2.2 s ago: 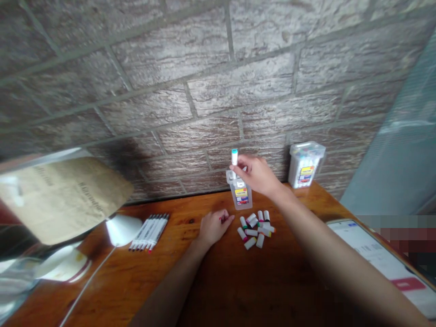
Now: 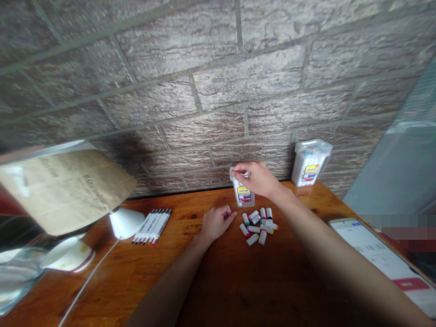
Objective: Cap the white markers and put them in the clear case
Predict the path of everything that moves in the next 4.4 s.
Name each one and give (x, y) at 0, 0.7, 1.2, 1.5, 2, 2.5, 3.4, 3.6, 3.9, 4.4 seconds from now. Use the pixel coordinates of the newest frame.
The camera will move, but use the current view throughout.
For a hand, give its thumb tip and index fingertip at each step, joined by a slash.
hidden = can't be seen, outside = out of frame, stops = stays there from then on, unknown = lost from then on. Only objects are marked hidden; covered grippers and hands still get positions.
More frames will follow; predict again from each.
white marker with red tips: (161, 227) (161, 227) (161, 227) (161, 227) (161, 227) (161, 227) (191, 221) (209, 218) (221, 216) (244, 228)
left hand: (235, 213)/(229, 220) (235, 214)/(229, 221) (235, 214)/(230, 221) (235, 214)/(229, 221) (215, 209)/(209, 213) (198, 207)/(192, 211) (195, 210)/(194, 213) (214, 204)/(213, 204) (225, 203)/(226, 200) (243, 211)/(244, 210)
right hand: (234, 174)/(231, 179) (235, 166)/(236, 175) (241, 212)/(242, 219) (245, 209)/(245, 216) (243, 208)/(242, 210) (241, 208)/(240, 209) (242, 208)/(240, 207) (243, 206)/(247, 211) (230, 229)/(230, 229) (245, 222)/(241, 223)

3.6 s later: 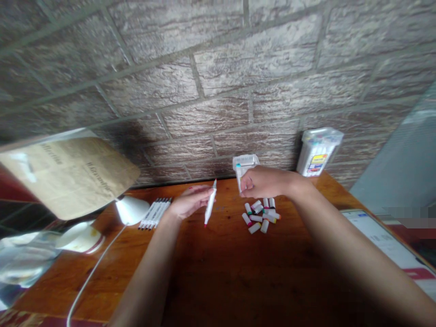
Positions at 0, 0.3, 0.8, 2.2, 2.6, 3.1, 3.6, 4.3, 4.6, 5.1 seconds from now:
white marker with red tips: (211, 203) (215, 203) (245, 211) (275, 191) (277, 188) (292, 185) (279, 192) (288, 187) (278, 199) (289, 187)
white cap with red end: (247, 220) (247, 220) hidden (242, 219) (241, 193) (244, 200) (244, 201) (246, 201) (247, 202) (251, 205)
left hand: (216, 191)/(215, 192) (228, 190)/(228, 187) (245, 197)/(246, 197) (246, 220)/(240, 223) (241, 200)/(240, 197) (246, 204)/(245, 199) (246, 205)/(246, 200) (248, 205)/(247, 201) (250, 207)/(249, 201) (254, 210)/(253, 205)
right hand: (246, 194)/(250, 198) (232, 214)/(232, 215) (247, 209)/(243, 210) (267, 185)/(270, 190) (274, 181)/(274, 178) (272, 183)/(270, 177) (259, 196)/(256, 196) (270, 184)/(267, 185) (259, 200)/(256, 199) (272, 186)/(269, 186)

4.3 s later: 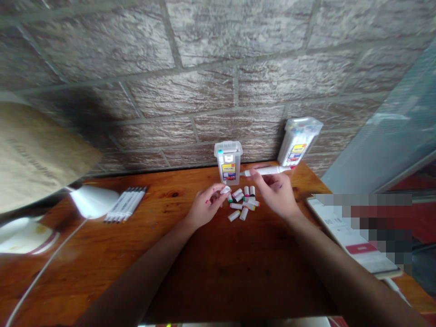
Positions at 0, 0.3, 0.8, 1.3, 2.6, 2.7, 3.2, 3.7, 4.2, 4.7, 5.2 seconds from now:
white marker with red tips: (268, 171) (257, 183) (270, 170) (263, 179) (267, 174) (263, 177) (268, 172) (268, 171) (263, 172) (262, 174) (259, 176)
right hand: (250, 171)/(247, 173) (238, 188)/(235, 187) (252, 174)/(249, 174) (244, 183)/(242, 184) (248, 178)/(246, 180) (244, 183)/(243, 186) (249, 173)/(247, 175) (260, 165)/(260, 177) (253, 168)/(252, 182) (251, 171)/(249, 182) (242, 179)/(238, 183)

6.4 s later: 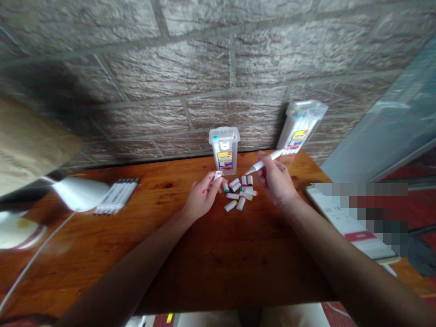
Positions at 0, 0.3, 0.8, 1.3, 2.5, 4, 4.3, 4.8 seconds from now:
white marker with red tips: (266, 161) (267, 164) (262, 167) (262, 164) (260, 165) (254, 171) (253, 174) (251, 174)
white cap with red end: (217, 175) (216, 174) (221, 183) (222, 179) (222, 176) (229, 184) stops
left hand: (221, 181)/(224, 179) (219, 180)/(225, 178) (227, 187)/(224, 184) (226, 184)/(229, 176) (223, 182)/(220, 177) (229, 190)/(228, 181) (229, 190)/(227, 182) (229, 192)/(228, 190)
right hand: (258, 152)/(263, 170) (260, 157)/(268, 167) (255, 158)/(255, 166) (256, 155)/(257, 168) (252, 158)/(251, 175) (242, 162)/(234, 188) (234, 170)/(239, 193) (225, 189)/(227, 185)

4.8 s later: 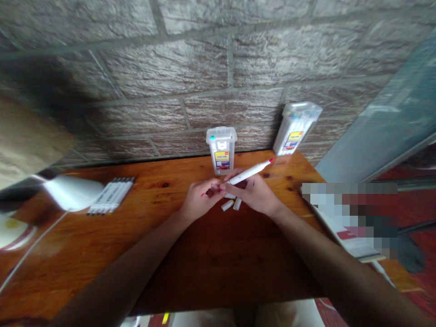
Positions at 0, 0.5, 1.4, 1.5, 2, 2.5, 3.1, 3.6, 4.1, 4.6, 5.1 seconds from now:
white marker with red tips: (248, 174) (228, 173) (229, 181) (224, 188) (219, 184) (215, 178) (220, 182) (223, 184) stops
left hand: (226, 191)/(225, 190) (226, 192)/(221, 197) (218, 184)/(220, 173) (217, 184)/(223, 176) (225, 189)/(223, 192) (224, 189)/(216, 197) (226, 194)/(221, 198) (229, 197)/(224, 202) stops
right hand: (222, 189)/(224, 185) (222, 190)/(221, 189) (222, 192)/(217, 190) (219, 199)/(217, 197) (221, 201)/(223, 202) (220, 201)/(222, 203) (220, 198)/(215, 188) (219, 192)/(221, 187) (219, 192)/(222, 195) (218, 192)/(226, 198) (216, 191)/(228, 199)

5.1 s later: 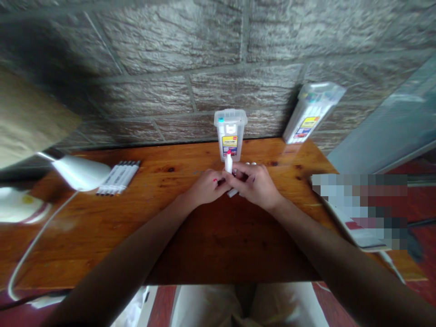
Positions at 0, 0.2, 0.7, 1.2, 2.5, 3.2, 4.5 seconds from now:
white cap with red end: (246, 163) (246, 163) (246, 163) (246, 163) (246, 163) (242, 165) (235, 128)
left hand: (233, 180)/(230, 188) (231, 180)/(229, 188) (233, 181)/(230, 188) (232, 179)/(223, 185) (233, 176)/(229, 175) (235, 180)/(231, 176) (237, 183)/(231, 183)
right hand: (222, 173)/(234, 183) (221, 174)/(236, 183) (224, 176)/(232, 182) (226, 174)/(229, 177) (247, 167)/(244, 166) (244, 168)/(242, 164) (254, 144)/(253, 133)

